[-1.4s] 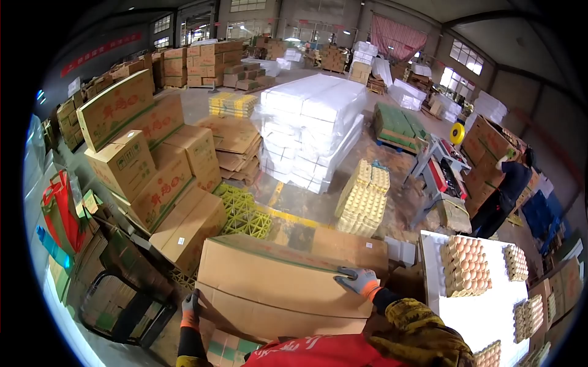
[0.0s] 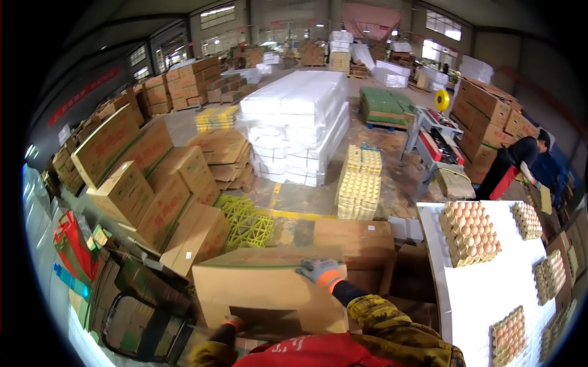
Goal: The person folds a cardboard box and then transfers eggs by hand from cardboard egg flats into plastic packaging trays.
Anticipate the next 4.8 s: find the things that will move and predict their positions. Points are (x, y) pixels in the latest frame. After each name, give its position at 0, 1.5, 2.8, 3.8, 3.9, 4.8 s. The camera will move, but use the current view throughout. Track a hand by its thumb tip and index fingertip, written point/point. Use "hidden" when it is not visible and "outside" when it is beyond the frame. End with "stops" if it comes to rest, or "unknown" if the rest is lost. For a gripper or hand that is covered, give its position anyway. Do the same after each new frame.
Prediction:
brown cardboard box: (271, 292) (277, 290) (216, 238) (236, 98) (236, 88) (212, 138)
left hand: (245, 323)/(235, 320) (194, 292)/(198, 289) (177, 219)/(175, 213) (182, 99)/(185, 96) (189, 105)/(193, 103) (208, 175)/(209, 175)
right hand: (297, 271)/(304, 263) (342, 273)/(336, 256) (335, 281)/(333, 280) (284, 105)/(278, 107) (273, 94)/(269, 96) (234, 149)/(235, 151)

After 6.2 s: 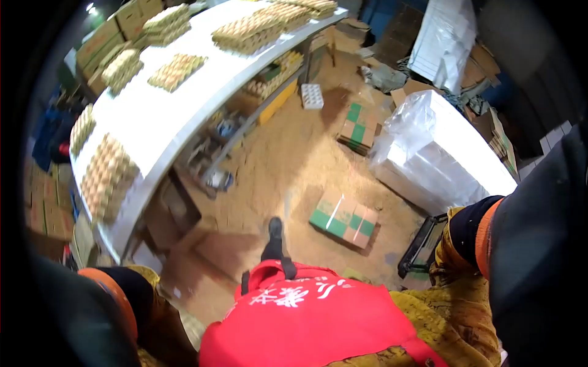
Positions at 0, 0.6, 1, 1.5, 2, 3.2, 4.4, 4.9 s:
cardboard egg flat with four eggs: hidden (323, 1) (323, 1) (323, 1) (323, 1) outside outside outside
right hand: (547, 145)/(558, 65) outside (362, 19)/(360, 18) (350, 20)/(347, 20) (348, 8)/(345, 8) outside outside outside

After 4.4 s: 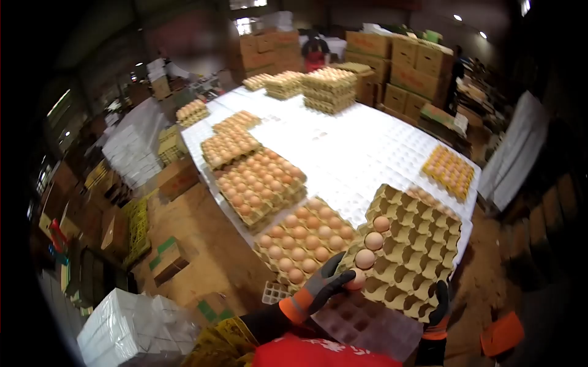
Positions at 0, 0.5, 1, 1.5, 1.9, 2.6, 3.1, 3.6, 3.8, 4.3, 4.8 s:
cardboard egg flat with four eggs: (402, 252) (283, 178) (271, 168) stops
handful of brown eggs: hidden hidden hidden hidden hidden (324, 304) (348, 309) (357, 302) (363, 304) (356, 281) (416, 333)
handful of brown eggs: hidden hidden hidden hidden hidden (294, 276) (305, 286) (308, 279) (288, 248) (320, 275) (334, 292)
left hand: (350, 271)/(355, 254) (231, 185)/(241, 177) (226, 176)/(227, 177) (272, 243)/(277, 218) (291, 287)/(305, 266) (289, 284)/(303, 274) (295, 283)/(306, 279) (299, 276)/(313, 270) (291, 243)/(311, 242) (313, 283)/(328, 273) (350, 303)/(362, 286)
right hand: (441, 288)/(439, 275) (343, 236)/(351, 222) (379, 264)/(382, 259) (344, 278)/(354, 267) (307, 293)/(312, 283) (312, 305)/(324, 293) (335, 298)/(347, 288) (354, 302)/(357, 291) (367, 303)/(370, 288) (341, 286)/(360, 273) (408, 327)/(419, 323)

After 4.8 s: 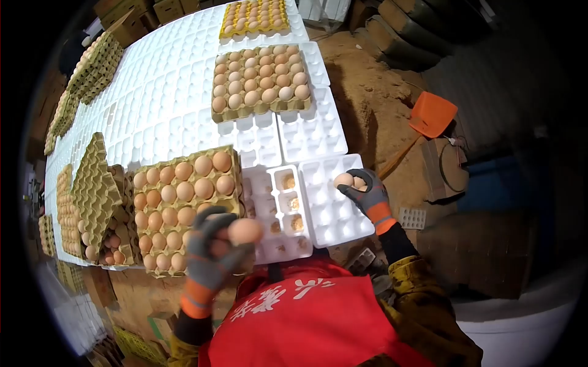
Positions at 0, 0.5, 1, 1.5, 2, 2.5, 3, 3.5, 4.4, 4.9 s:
handful of brown eggs: (351, 183) (337, 171) (330, 168) stops
handful of brown eggs: (234, 235) (274, 184) (266, 188) stops
handful of brown eggs: hidden hidden hidden hidden hidden hidden (238, 185) (246, 154) (289, 143) (320, 193)
handful of brown eggs: hidden hidden hidden hidden hidden hidden (198, 216) (195, 194) (172, 168) (284, 200)
left hand: (248, 246)/(236, 219) (288, 189)/(279, 174) (267, 187)/(262, 171) (286, 188)/(273, 169) (314, 179)/(307, 164) (275, 205)/(273, 186) (206, 229)/(206, 205) (194, 204)/(192, 185) (169, 177)/(167, 158) (290, 205)/(284, 191)
right hand: (337, 189)/(345, 174) (340, 168)/(336, 157) (338, 167)/(329, 152) (353, 173)/(358, 151) (346, 178)/(350, 156) (347, 177)/(349, 158) (250, 197)/(237, 173) (223, 162)/(219, 142) (282, 154)/(285, 137) (324, 199)/(322, 182)

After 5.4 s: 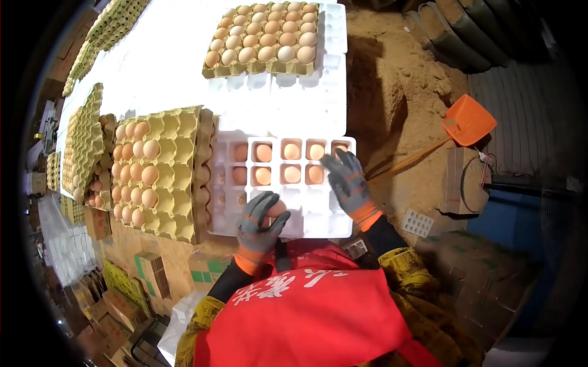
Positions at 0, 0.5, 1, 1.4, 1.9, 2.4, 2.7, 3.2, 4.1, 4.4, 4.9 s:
handful of brown eggs: (274, 211) (303, 199) hidden hidden hidden hidden hidden (302, 197) stops
handful of brown eggs: hidden hidden hidden (141, 175) (145, 151) (126, 143) (132, 136) (314, 221) (327, 219) (313, 220) (313, 220)
handful of brown eggs: hidden hidden (139, 203) (132, 209) (149, 187) (112, 192) (138, 172) (134, 195) (259, 218) (258, 206) (261, 210)
left hand: (285, 214)/(274, 196) (312, 205)/(320, 186) (150, 222)/(137, 198) (120, 218)/(116, 204) (152, 195)/(140, 188) (97, 196)/(102, 177) (129, 186)/(128, 171) (138, 210)/(124, 188) (265, 227)/(265, 209) (269, 210)/(268, 188) (143, 226)/(121, 218)
right hand: (336, 177)/(328, 160) (343, 178)/(355, 157) (224, 182)/(213, 158) (139, 193)/(131, 183) (135, 160)/(137, 142) (122, 151)/(115, 148) (126, 150)/(124, 142) (304, 233)/(312, 211) (339, 224)/(327, 212) (332, 218)/(332, 197) (222, 197)/(208, 175)

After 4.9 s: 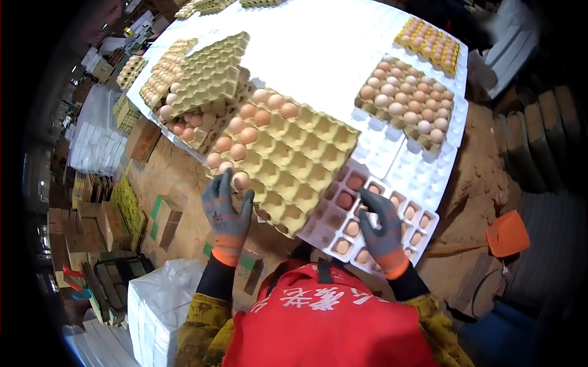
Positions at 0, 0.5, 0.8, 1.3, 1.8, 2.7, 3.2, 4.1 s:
handful of brown eggs: hidden (221, 137) (245, 116) (297, 99) (337, 134) (431, 196) (435, 188) (402, 162)
handful of brown eggs: (234, 178) (208, 169) (214, 163) (231, 109) (248, 106) (383, 161) (380, 160) hidden
left hand: (253, 194)/(236, 173) (214, 170)/(209, 161) (224, 170)/(215, 154) (233, 118)/(237, 103) (250, 120)/(255, 101) (386, 167)/(392, 152) (377, 158)/(386, 145) (249, 119)/(235, 101)
right hand: (360, 217)/(363, 195) (233, 153)/(221, 143) (239, 125)/(246, 114) (293, 98)/(295, 89) (337, 132)/(340, 125) (437, 196)/(435, 186) (440, 184)/(447, 171) (296, 108)/(301, 89)

